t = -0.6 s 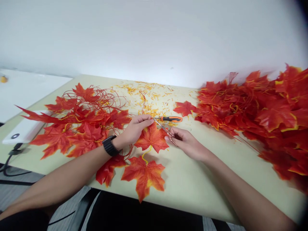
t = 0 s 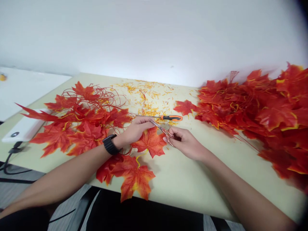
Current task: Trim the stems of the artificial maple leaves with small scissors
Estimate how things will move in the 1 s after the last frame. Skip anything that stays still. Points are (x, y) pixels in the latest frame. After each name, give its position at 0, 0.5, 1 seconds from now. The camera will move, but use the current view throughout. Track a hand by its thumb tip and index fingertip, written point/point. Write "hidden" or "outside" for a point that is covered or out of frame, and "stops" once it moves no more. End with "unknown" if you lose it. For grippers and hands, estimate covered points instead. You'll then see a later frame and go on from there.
red artificial maple leaf sprig: (151, 141) (155, 135) (155, 139)
right hand: (164, 138)/(176, 141) (171, 136)/(178, 140) (167, 139)/(174, 140)

